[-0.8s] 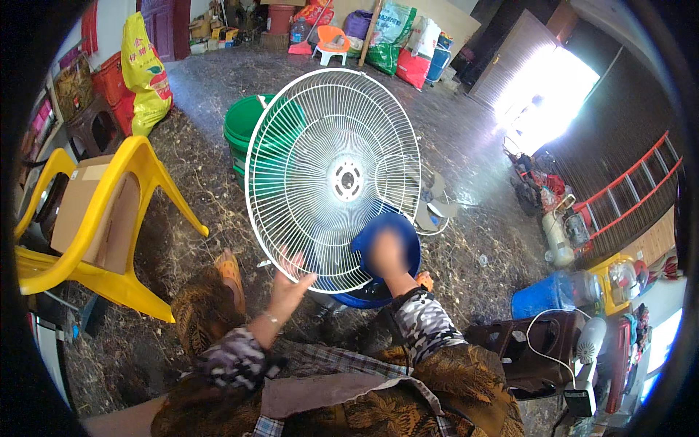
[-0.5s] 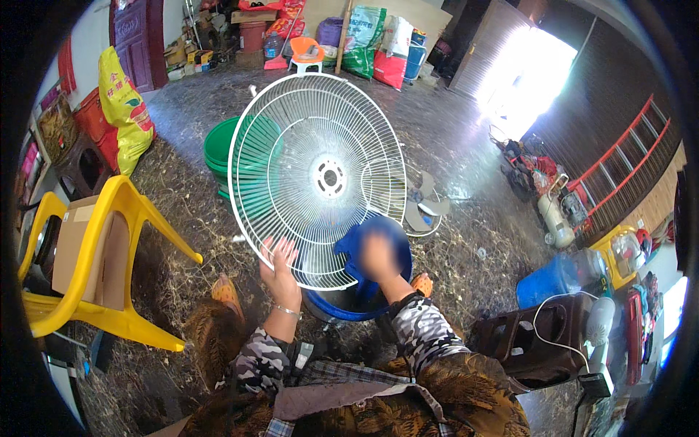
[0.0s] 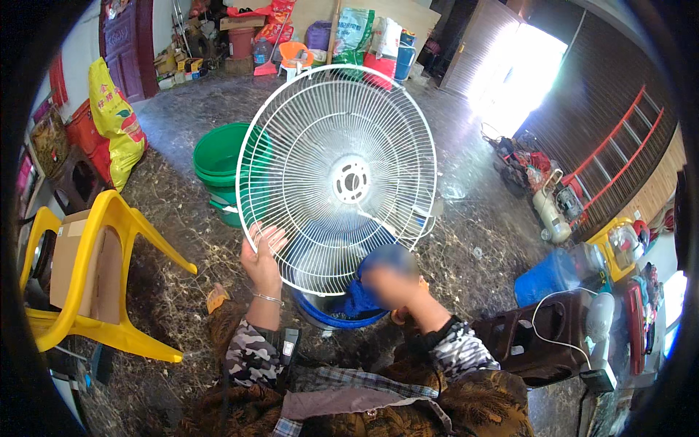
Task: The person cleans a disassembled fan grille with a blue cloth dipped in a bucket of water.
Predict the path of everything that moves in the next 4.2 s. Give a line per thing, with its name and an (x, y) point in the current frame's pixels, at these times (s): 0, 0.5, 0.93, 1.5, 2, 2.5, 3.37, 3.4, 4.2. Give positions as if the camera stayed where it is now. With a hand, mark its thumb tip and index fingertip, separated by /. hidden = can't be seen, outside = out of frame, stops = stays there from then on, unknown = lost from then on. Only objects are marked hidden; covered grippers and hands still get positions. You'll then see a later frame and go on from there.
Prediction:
white wire fan grille: (341, 180) (318, 184) (305, 187) (304, 196) (310, 192) (308, 205) (341, 170) (343, 168) (303, 182)
blue cloth: (369, 281) (361, 197) (360, 251) (347, 174) (375, 256) (337, 276) (384, 227) (383, 214) (308, 189)
left hand: (263, 235)/(258, 222) (234, 234)/(234, 215) (228, 231)/(228, 215) (237, 231)/(235, 209) (233, 231)/(228, 208) (236, 252)/(218, 236) (251, 239)/(239, 211) (250, 236)/(238, 207) (205, 209)/(201, 184)
right hand: (383, 296)/(365, 278) (364, 213)/(372, 181) (368, 245)/(371, 243) (351, 193)/(359, 165) (383, 245)/(383, 231) (344, 285)/(345, 282) (399, 214)/(398, 199) (398, 205)/(398, 188) (305, 204)/(315, 159)

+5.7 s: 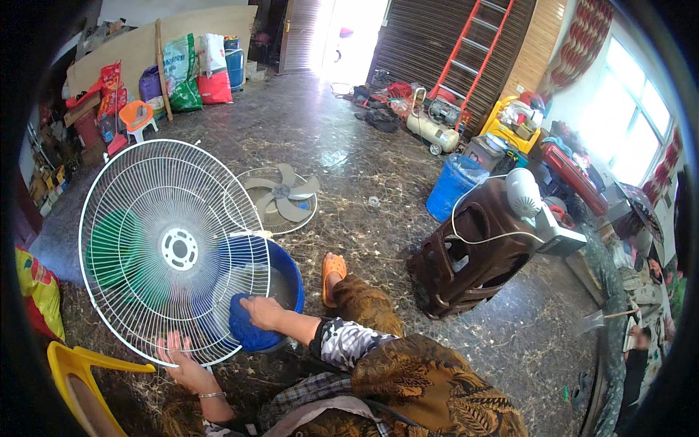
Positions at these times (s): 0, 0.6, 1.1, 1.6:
white wire fan grille: (176, 250) (177, 236) stops
blue cloth: (245, 323) (272, 266) (205, 219) (246, 265)
left hand: (169, 346)/(158, 338) (152, 335)/(141, 321) (136, 334)/(127, 322) (135, 332)/(126, 317)
right hand: (251, 317)/(244, 306) (276, 264)/(266, 250) (214, 221)/(201, 190) (256, 272)/(259, 262)

